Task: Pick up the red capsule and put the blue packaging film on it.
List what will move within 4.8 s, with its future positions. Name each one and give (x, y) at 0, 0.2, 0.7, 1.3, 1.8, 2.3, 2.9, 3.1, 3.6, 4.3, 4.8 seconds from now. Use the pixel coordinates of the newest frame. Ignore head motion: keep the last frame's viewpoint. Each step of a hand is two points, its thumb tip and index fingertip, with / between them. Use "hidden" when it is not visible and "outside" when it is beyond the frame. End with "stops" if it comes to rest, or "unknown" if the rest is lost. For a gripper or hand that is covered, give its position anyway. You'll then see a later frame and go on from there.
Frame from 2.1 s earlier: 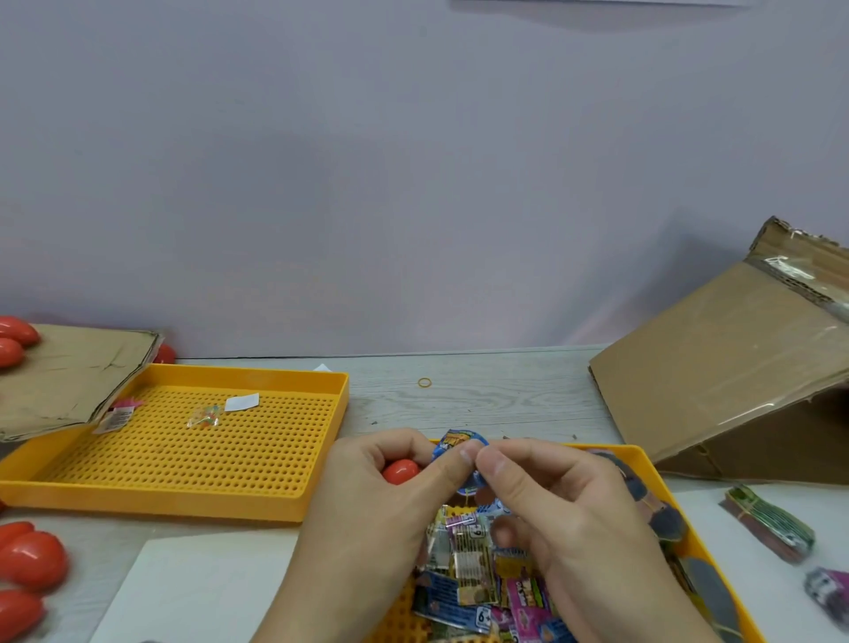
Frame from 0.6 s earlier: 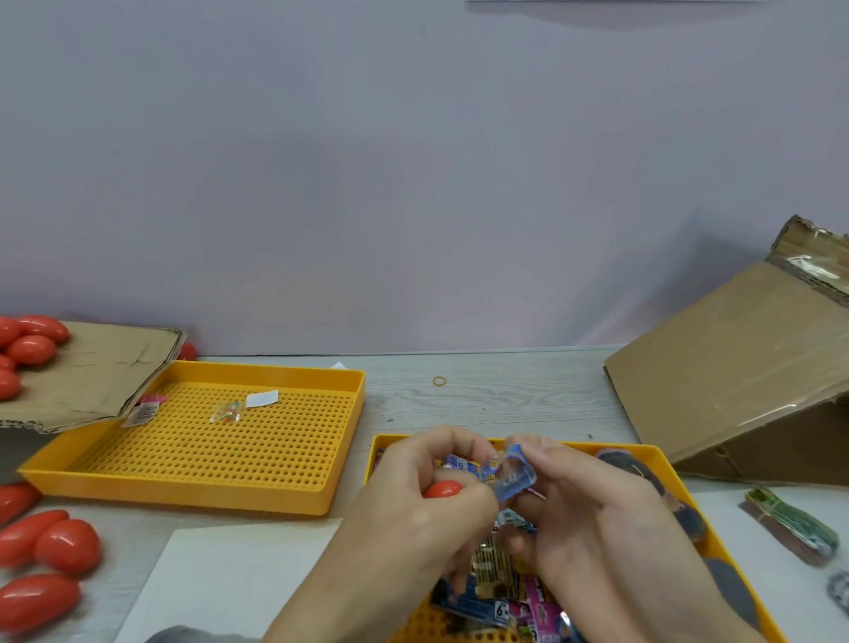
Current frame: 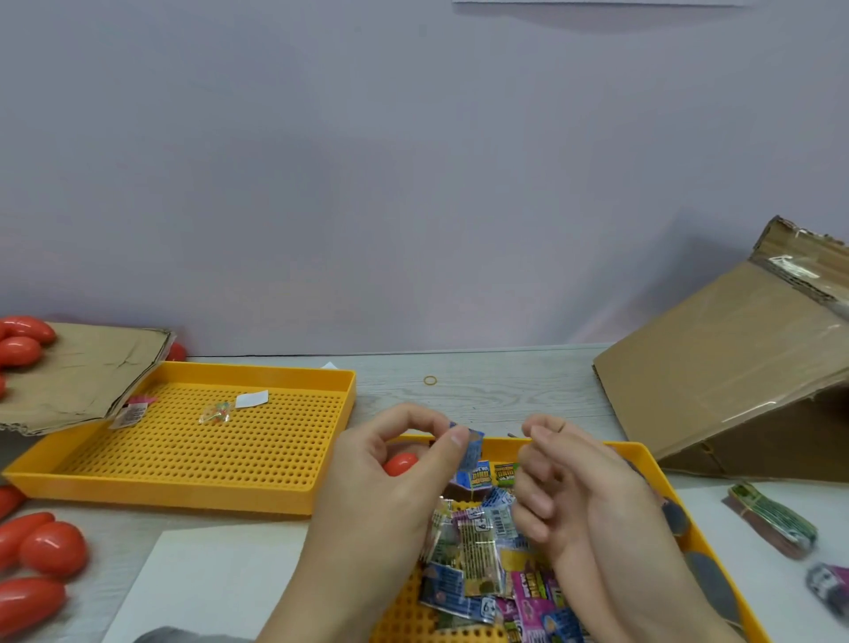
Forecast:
red plastic capsule: (402, 464) (396, 461) (429, 484) (406, 467) (409, 467) (458, 450) (458, 454) (456, 447) (475, 460) (474, 468) (466, 452)
blue packaging film: (466, 447) (459, 433) (500, 441) (491, 450) (473, 455) (517, 434) (489, 441) (483, 439) (500, 455) (496, 459) (488, 437)
left hand: (476, 434)/(467, 439) (470, 428)/(466, 418) (507, 462)/(502, 458) (488, 434)/(486, 431) (482, 436)/(481, 456) (483, 458)/(467, 413) (492, 456)/(478, 429) (490, 458)/(463, 408) (503, 469)/(490, 423) (512, 485)/(495, 428) (494, 462)/(491, 437)
right hand: (524, 437)/(508, 439) (495, 444)/(462, 447) (516, 435)/(488, 422) (510, 436)/(483, 423) (491, 455)/(471, 447) (530, 431)/(519, 425) (494, 450)/(492, 447) (498, 443)/(489, 443) (510, 441)/(493, 438) (508, 449)/(487, 440) (458, 482)/(470, 428)

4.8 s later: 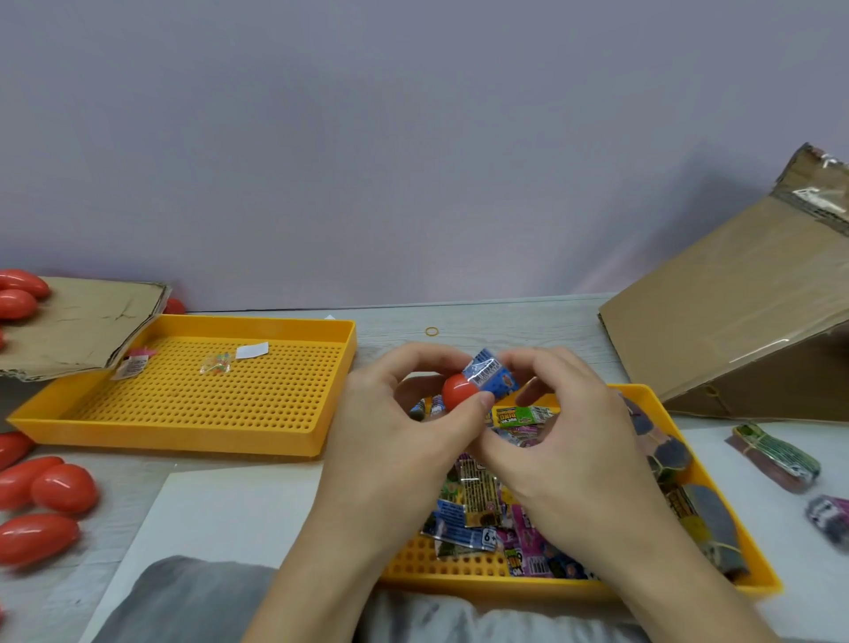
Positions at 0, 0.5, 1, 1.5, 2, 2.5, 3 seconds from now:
red plastic capsule: (467, 388) (470, 390) (469, 393) (480, 391) (478, 384) (458, 373) (552, 336)
blue packaging film: (490, 374) (486, 377) (475, 385) (483, 389) (479, 376) (459, 372) (551, 327)
left hand: (495, 399)/(492, 373) (485, 379)/(485, 374) (489, 384)/(483, 377) (471, 371)/(486, 381) (457, 354)/(501, 384) (462, 362)/(463, 374) (446, 343)/(460, 368)
right hand: (458, 417)/(471, 366) (459, 412)/(465, 369) (462, 422)/(461, 371) (460, 416)/(466, 353) (454, 404)/(471, 341) (468, 392)/(484, 342) (558, 315)/(532, 358)

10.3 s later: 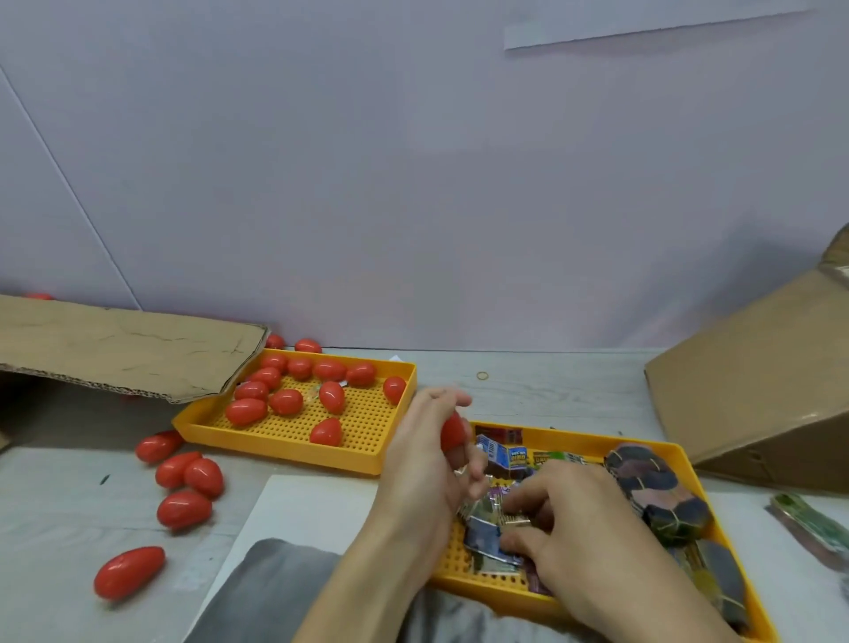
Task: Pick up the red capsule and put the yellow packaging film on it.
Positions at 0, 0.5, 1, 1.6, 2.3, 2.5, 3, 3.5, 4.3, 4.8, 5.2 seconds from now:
red plastic capsule: (452, 432) (456, 418) (475, 461) (458, 429) (458, 433) (464, 449) (467, 473) (459, 435) (480, 434) (514, 433) (505, 426)
yellow packaging film: hidden hidden (563, 442) (517, 416) (513, 434) (523, 457) (525, 437) (515, 440) (553, 412) (545, 414) (525, 421)
left hand: (458, 399)/(471, 408) (488, 394)/(500, 426) (557, 496)/(532, 467) (517, 428)/(505, 431) (517, 417)/(511, 459) (526, 432)/(502, 486) (523, 423)/(525, 467) (505, 424)/(508, 441) (496, 435)/(499, 405) (531, 446)/(522, 412) (524, 432)/(515, 403)
right hand: (485, 521)/(493, 502) (517, 437)/(506, 461) (572, 403)/(557, 435) (547, 415)/(529, 424) (543, 427)/(533, 416) (541, 436)/(502, 420) (517, 456)/(521, 407) (511, 450)/(515, 406) (566, 420)/(557, 405) (555, 419)/(555, 408) (529, 433)/(533, 422)

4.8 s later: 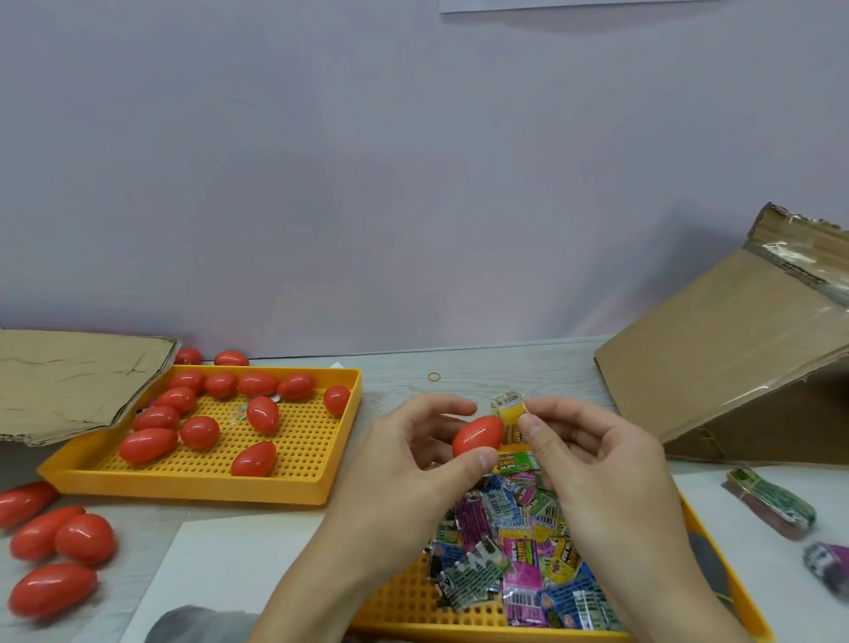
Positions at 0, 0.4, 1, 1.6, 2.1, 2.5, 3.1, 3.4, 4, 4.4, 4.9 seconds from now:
yellow packaging film: (509, 412) (490, 423) (501, 444) (496, 447) (488, 450) (488, 429) (486, 439) (489, 427) (497, 409) (494, 415) (482, 427)
left hand: (498, 451)/(485, 413) (490, 435)/(476, 403) (512, 475)/(494, 431) (506, 474)/(495, 420) (500, 468)/(491, 427) (494, 445)/(496, 423) (500, 456)/(494, 427) (495, 446)/(497, 423) (515, 424)/(507, 411) (510, 419)/(507, 421) (501, 438)/(471, 429)
right hand: (521, 417)/(520, 405) (495, 436)/(499, 423) (515, 420)/(497, 419) (513, 428)/(494, 411) (504, 436)/(480, 433) (480, 441)/(481, 419) (495, 429)/(479, 421) (483, 436)/(484, 422) (461, 458)/(490, 403) (462, 459)/(486, 407) (455, 478)/(469, 415)

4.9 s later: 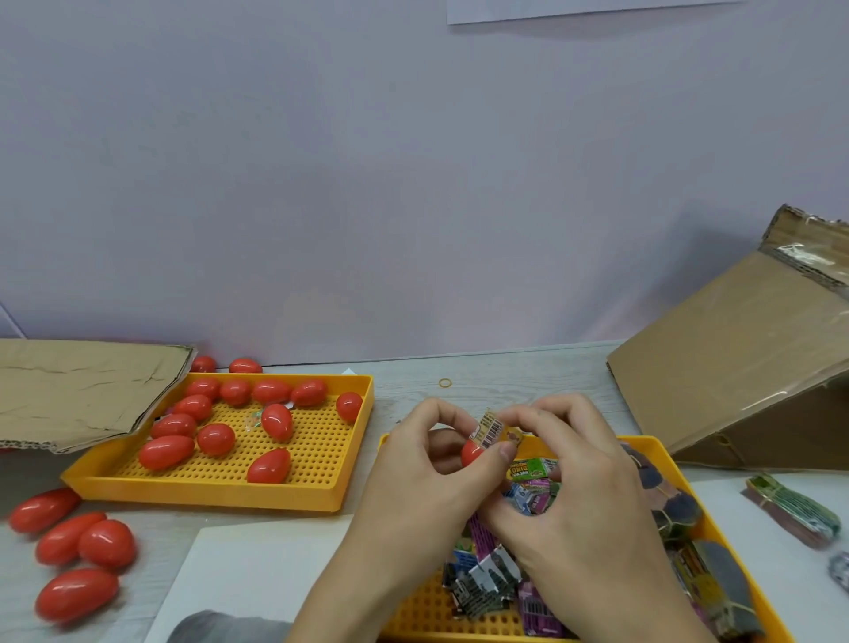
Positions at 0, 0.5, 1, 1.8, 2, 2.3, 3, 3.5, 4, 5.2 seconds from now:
red plastic capsule: (480, 448) (496, 451) (499, 449) (485, 444) (486, 443) (496, 454) (495, 460) (495, 453) (495, 449) (511, 433)
yellow packaging film: (495, 434) (506, 432) (509, 431) (497, 427) (497, 426) (503, 438) (497, 441) (501, 441) (498, 440) (514, 425)
left hand: (514, 444)/(484, 436) (497, 418)/(500, 428) (492, 414)/(502, 437) (522, 433)/(526, 426) (523, 434)/(524, 429) (494, 417)/(526, 434) (505, 429)/(531, 448) (502, 409)/(550, 470) (485, 405)/(538, 454) (516, 431)/(505, 443)
right hand: (469, 485)/(482, 422) (468, 483)/(485, 423) (472, 476)/(489, 421) (479, 480)/(488, 416) (481, 476)/(490, 419) (478, 482)/(483, 420) (477, 483)/(469, 419) (477, 478)/(478, 407) (475, 473)/(483, 406) (489, 449)/(496, 412)

